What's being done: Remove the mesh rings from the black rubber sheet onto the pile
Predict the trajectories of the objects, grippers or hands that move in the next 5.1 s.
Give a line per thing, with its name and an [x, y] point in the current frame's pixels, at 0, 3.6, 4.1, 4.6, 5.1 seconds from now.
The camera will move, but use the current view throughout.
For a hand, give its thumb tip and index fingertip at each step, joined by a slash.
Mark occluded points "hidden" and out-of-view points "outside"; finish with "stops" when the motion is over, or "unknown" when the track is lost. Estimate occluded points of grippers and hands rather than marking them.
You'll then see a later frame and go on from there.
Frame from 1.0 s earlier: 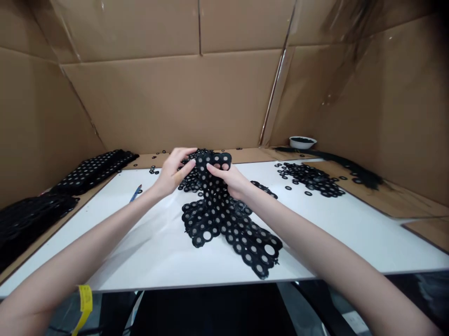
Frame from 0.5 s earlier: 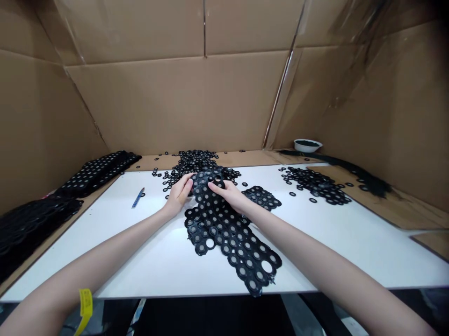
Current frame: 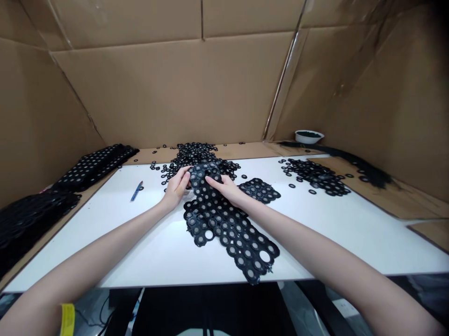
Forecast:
black perforated rubber sheet: [227, 221] [228, 222] [229, 224] [231, 225] [232, 230]

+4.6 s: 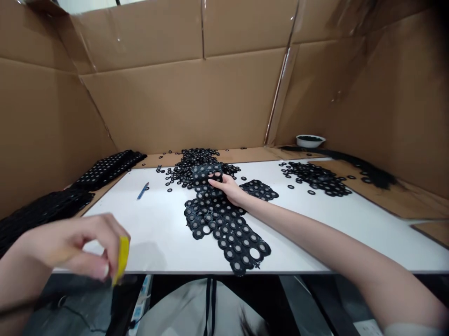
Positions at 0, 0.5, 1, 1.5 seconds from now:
left hand: [127, 249]/[142, 241] [203, 178]/[204, 168] [207, 189]/[207, 181] [206, 189]/[208, 182]
right hand: [209, 181]/[208, 178] [208, 179]/[209, 178] [207, 190]/[204, 186] [207, 194]/[210, 192]

